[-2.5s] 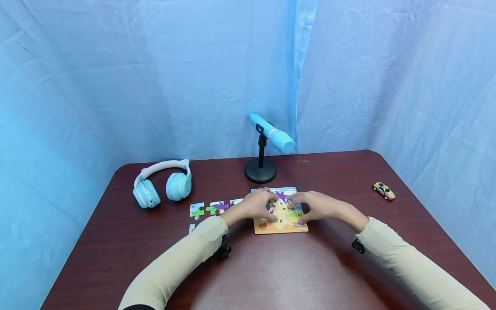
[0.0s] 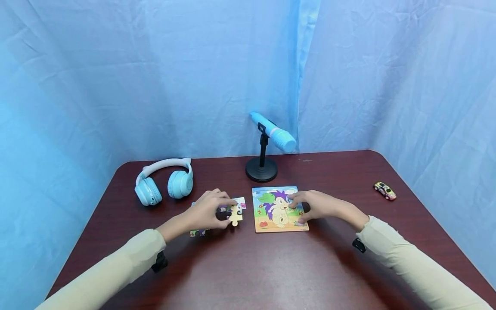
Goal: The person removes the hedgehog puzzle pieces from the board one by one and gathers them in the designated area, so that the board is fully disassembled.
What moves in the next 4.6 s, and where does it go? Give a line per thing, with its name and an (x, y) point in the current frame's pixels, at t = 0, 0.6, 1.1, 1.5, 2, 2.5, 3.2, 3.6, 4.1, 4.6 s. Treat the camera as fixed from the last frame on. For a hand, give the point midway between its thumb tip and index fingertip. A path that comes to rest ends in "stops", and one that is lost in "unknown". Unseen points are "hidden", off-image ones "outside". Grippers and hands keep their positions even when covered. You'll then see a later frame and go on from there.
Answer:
cream hedgehog-body puzzle piece: (235, 216) (219, 224) stops
left hand: (239, 212) (221, 220) (222, 223) (222, 223) (226, 217) (257, 209) (289, 209) stops

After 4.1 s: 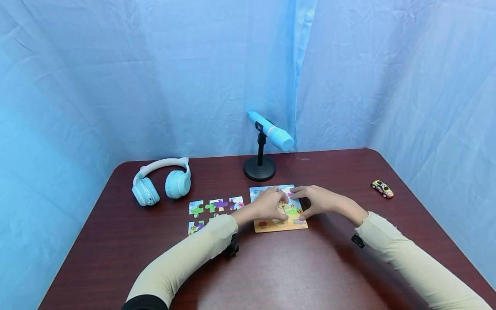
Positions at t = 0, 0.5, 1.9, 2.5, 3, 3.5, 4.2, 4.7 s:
green and cream edge puzzle piece: (292, 208) (292, 208) (290, 207) (289, 205) (283, 205) (259, 208) (237, 219) (238, 222)
left hand: (292, 209) (291, 209) (290, 204) (289, 205) (282, 204) (260, 207) (237, 216) (238, 219)

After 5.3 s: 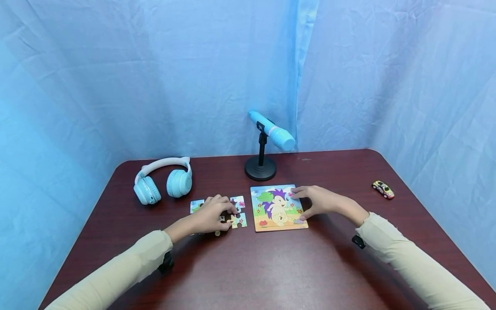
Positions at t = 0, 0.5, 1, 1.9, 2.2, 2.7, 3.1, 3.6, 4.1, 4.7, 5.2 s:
orange corner puzzle piece with red apple: (263, 223) (263, 223) (263, 223) (263, 223) (263, 223) (264, 222) (266, 219) (265, 218) (264, 217) (263, 218) (245, 218)
left hand: (239, 218) (244, 215) (270, 218) (273, 219) (272, 220) (272, 220) (273, 221) (273, 220) (274, 220) (273, 219) (253, 219)

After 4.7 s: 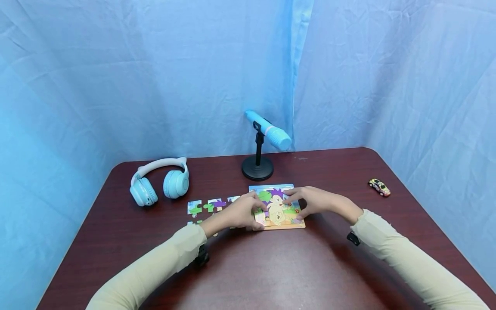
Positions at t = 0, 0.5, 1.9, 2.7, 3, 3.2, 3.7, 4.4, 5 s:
orange corner puzzle piece with red apple: (260, 218) (242, 218) (199, 241) (193, 251) (193, 251) (193, 251) (194, 251) (194, 251) hidden
left hand: (270, 219) (250, 219) (207, 240) (202, 251) (202, 250) (203, 250) (205, 249) (244, 229) (274, 218)

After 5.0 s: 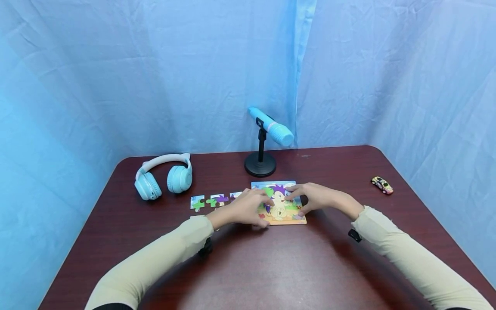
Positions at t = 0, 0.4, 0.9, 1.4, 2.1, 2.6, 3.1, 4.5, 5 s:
yellow-orange hedgehog-feet puzzle piece: (280, 217) (280, 217) (280, 217) (280, 215) (279, 214) (279, 212) (265, 209) (222, 235) (220, 239)
left hand: (275, 214) (279, 215) (279, 215) (279, 215) (281, 213) (281, 213) (267, 208) (223, 235) (221, 239)

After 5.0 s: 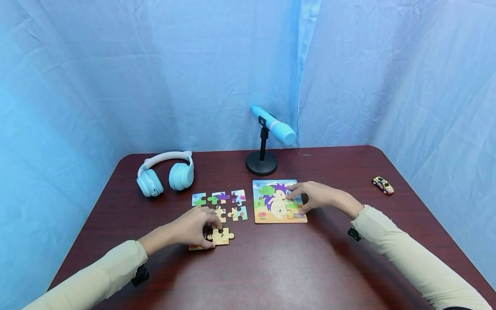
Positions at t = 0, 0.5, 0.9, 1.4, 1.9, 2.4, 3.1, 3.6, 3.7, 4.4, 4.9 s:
left hand: (222, 237) (221, 238) (222, 237) (222, 237) (225, 234) (252, 221) (283, 211) (294, 212) stops

